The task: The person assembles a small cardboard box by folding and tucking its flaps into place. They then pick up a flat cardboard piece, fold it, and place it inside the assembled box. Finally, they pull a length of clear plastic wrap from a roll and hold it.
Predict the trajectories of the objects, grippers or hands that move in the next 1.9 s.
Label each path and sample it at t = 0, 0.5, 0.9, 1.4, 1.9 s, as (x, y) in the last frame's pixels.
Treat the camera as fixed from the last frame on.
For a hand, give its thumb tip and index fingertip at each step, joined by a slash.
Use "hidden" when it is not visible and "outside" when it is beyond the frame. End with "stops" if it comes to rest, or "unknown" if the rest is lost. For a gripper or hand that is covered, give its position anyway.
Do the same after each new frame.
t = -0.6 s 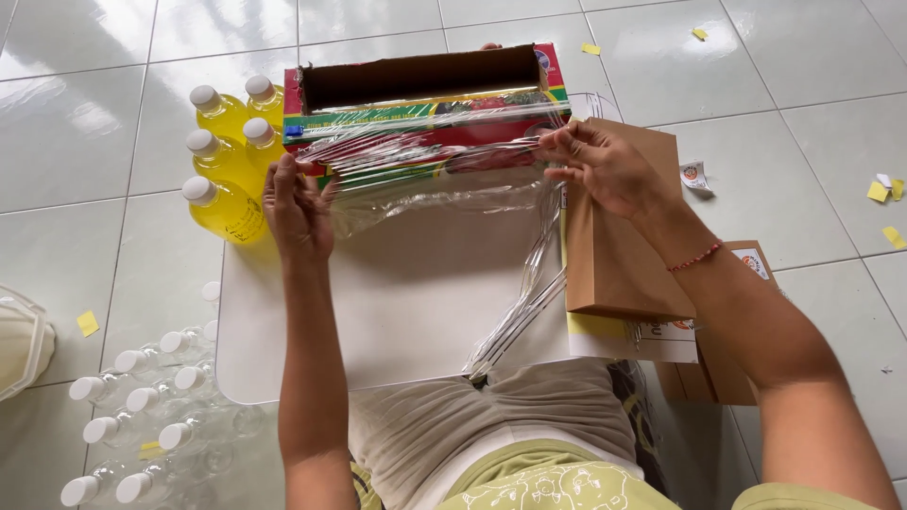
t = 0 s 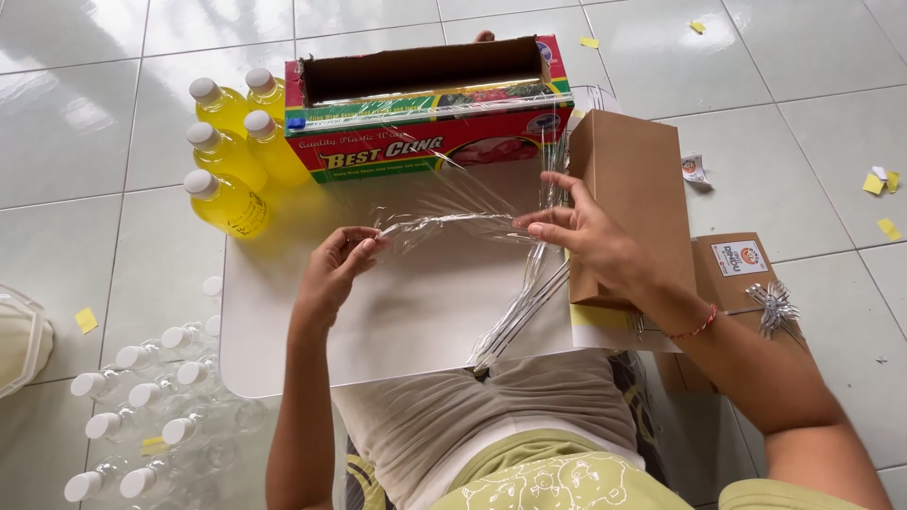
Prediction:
clear plastic wrap sheet: (442, 184) (446, 207) (442, 214) stops
left hand: (370, 239)/(374, 229) (347, 261)/(354, 245) (347, 273)/(349, 252) (335, 269)/(348, 253) (334, 269)/(347, 251)
right hand: (533, 233)/(545, 175) (556, 257)/(567, 204) (555, 269)/(544, 241) (549, 264)/(556, 242) (556, 262)/(575, 236)

